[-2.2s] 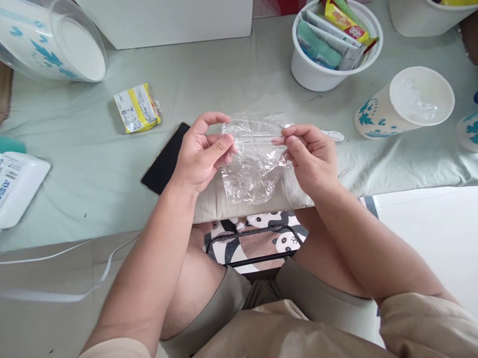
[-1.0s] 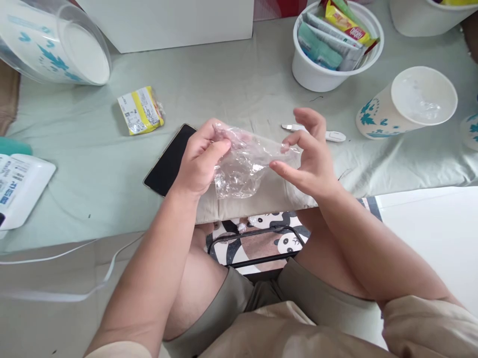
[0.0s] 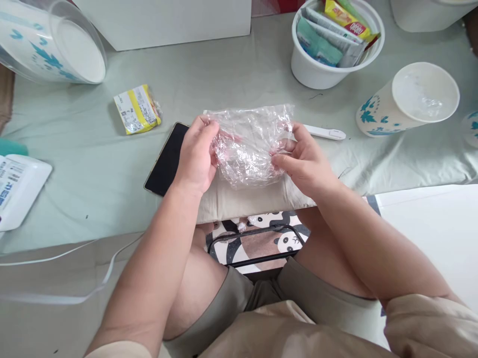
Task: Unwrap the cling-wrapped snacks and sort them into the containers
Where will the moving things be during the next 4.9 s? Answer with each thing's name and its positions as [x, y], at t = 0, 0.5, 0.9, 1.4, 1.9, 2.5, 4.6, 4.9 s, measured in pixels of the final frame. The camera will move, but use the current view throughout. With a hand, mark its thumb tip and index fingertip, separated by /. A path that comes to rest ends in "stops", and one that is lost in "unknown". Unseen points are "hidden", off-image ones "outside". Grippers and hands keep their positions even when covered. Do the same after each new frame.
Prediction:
small clear cling film piece: [250, 144] [255, 139] [261, 160] [257, 162] [274, 145] [453, 75] hidden hidden
leaf-print paper cup holding film: [411, 99] [411, 99] [411, 99] [411, 99] [411, 99] [411, 99] outside outside
white tub of snack packets: [336, 43] [336, 43] [336, 43] [336, 43] [336, 43] [336, 43] [469, 37] outside
left hand: [224, 119]/[223, 130] [254, 156]/[251, 149] [240, 139]/[237, 146] [243, 159]/[246, 133] [276, 158]/[275, 142] [330, 153]/[322, 139] [421, 94]/[400, 49] [434, 77]/[415, 39]
right hand: [268, 159]/[275, 130] [266, 152]/[267, 148] [284, 138]/[274, 149] [264, 172]/[267, 163] [280, 155]/[282, 142] [471, 85]/[461, 80] [432, 4]/[434, 17] unknown

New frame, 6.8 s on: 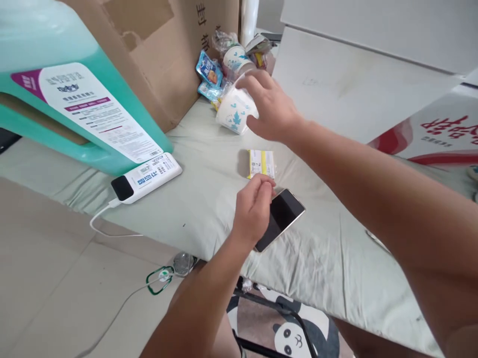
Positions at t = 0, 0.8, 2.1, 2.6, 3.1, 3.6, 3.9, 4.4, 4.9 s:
clear plastic bowl: [239, 103] [366, 192] [394, 186] stops
empty leaf-print paper cup: [236, 109] [362, 190] [359, 199] [320, 192] hidden hidden hidden [338, 187] [338, 187]
wrapped blue snack packets: [210, 78] [210, 78] [210, 78] [210, 78] [203, 76] [211, 93] [213, 115] [219, 128] [219, 128]
wrapped yellow and red snack packets: hidden [229, 103] [229, 103] [229, 103] [229, 103] [229, 117] [243, 134] [254, 139] [254, 139]
pink bowl with cup and wrapped snacks: [240, 60] [240, 60] [240, 60] [240, 60] [240, 60] [240, 60] [240, 60] [240, 65] [231, 78]
left hand: [268, 182]/[274, 190] [308, 198]/[302, 214] [316, 187]/[322, 203] [253, 168]/[256, 182] [228, 156]/[233, 168] [216, 150]/[219, 161] [214, 159]/[219, 170] [221, 156]/[227, 167] [223, 156]/[228, 167]
right hand: [252, 123]/[233, 97] [358, 221]/[360, 221] [360, 250]/[342, 242] [308, 206]/[302, 199] [201, 83]/[201, 60] [205, 103]/[207, 77] [208, 126]/[205, 104] [227, 90]/[225, 78] [224, 98]/[223, 100]

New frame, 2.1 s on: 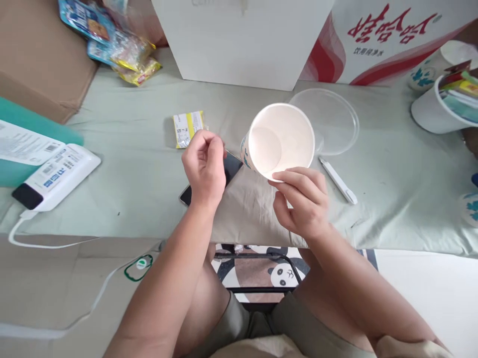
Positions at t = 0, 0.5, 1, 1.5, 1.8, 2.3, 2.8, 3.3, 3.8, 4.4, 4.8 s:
empty leaf-print paper cup: [279, 142] [235, 145] hidden hidden hidden [261, 135] stops
wrapped blue snack packets: [91, 28] [91, 28] [77, 36] [113, 61] [122, 89] [129, 106] stops
wrapped yellow and red snack packets: [136, 62] [136, 62] [136, 62] [158, 90] [173, 107] stops
pink bowl with cup and wrapped snacks: [125, 8] [125, 8] [125, 8] [125, 8] [125, 8] [117, 6] [115, 30] [126, 50] stops
yellow snack packet with white label: [188, 127] [188, 127] [188, 127] [188, 127] [188, 127] [188, 127] [188, 127] [202, 141] [203, 149] [298, 208] [309, 194]
large clear cling film sheet: [188, 127] [188, 127] [188, 127] [188, 127] [188, 127] [188, 127] [188, 127] [202, 141] [203, 149] [298, 208] [309, 194]
black smartphone: [229, 168] [229, 168] [229, 168] [229, 168] [229, 168] [229, 168] [229, 168] [229, 168] [215, 188] [216, 180] [216, 180]
left hand: [218, 139]/[223, 155] [137, 136]/[145, 152] [112, 131]/[121, 143] [95, 127]/[104, 140] [90, 138]/[102, 149] [97, 132]/[108, 144] [98, 132]/[106, 144] [99, 130]/[111, 147] [133, 128]/[141, 149] [297, 212]/[295, 191] [321, 177]/[326, 178]
right hand: [278, 191]/[264, 188] [202, 162]/[200, 156] [72, 46]/[54, 8] [107, 77]/[94, 38] [117, 105]/[103, 77] [111, 48]/[104, 32] [116, 61]/[120, 66] [188, 146]/[185, 122] [205, 161]/[189, 133] [357, 187]/[355, 163] [346, 184]/[340, 183]

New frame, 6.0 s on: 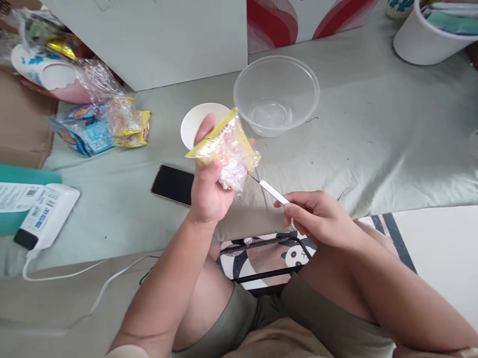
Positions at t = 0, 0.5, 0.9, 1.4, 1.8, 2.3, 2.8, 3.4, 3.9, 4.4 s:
yellow snack packet with white label: [226, 150] [248, 181] [264, 184] [263, 185] [260, 180] [257, 189] [251, 181] [248, 187] [268, 199] [267, 192]
white utility knife: [273, 193] [319, 171] stops
large clear cling film sheet: [226, 150] [244, 183] [283, 184] [282, 150] [268, 138] [264, 154] [249, 147] [245, 161] [271, 168] [266, 164]
left hand: [218, 151]/[208, 111] [237, 177]/[251, 148] [269, 183]/[271, 162] [254, 185]/[280, 168] [254, 187]/[266, 155] [261, 172]/[273, 169] [250, 162]/[263, 164] [227, 159]/[260, 166] [257, 170]/[258, 175] [262, 177]/[248, 173]
right hand: [283, 205]/[280, 217] [299, 188]/[303, 166] [296, 181]/[296, 187] [358, 161]/[357, 157] [268, 198]/[268, 198] [276, 197]/[261, 201] [273, 203]/[269, 209] [292, 199]/[290, 193] [275, 194]/[267, 189] [271, 194]/[266, 190]

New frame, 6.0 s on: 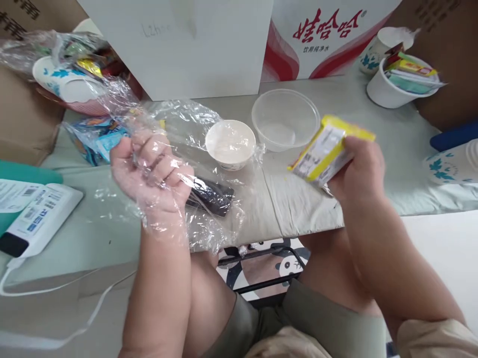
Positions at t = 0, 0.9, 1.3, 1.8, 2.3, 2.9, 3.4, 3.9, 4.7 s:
large clear cling film sheet: [187, 169] [213, 186] [222, 181] [236, 215] [246, 224] [285, 186] [256, 173] [268, 182] [254, 178]
left hand: [107, 125]/[136, 154] [142, 135]/[167, 161] [142, 135]/[158, 162] [225, 169]/[217, 186] [261, 181]/[257, 200] [263, 193]/[260, 193] [204, 169]/[193, 159] [221, 185]/[202, 158] unknown

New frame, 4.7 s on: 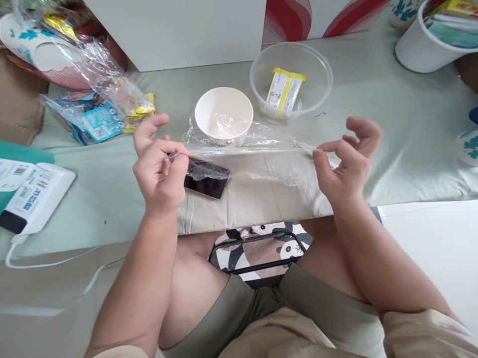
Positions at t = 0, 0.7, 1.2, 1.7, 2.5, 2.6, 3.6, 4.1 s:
large clear cling film sheet: [250, 157] [241, 193] [265, 152] [255, 170] [250, 181] [250, 186] [254, 186] [253, 167]
right hand: [313, 151]/[313, 159] [293, 164]/[291, 145] [273, 166]/[280, 171] [267, 169]/[269, 157] [266, 175]/[259, 150] [266, 176]/[260, 152] [270, 168]/[274, 148] [282, 160]/[286, 136]

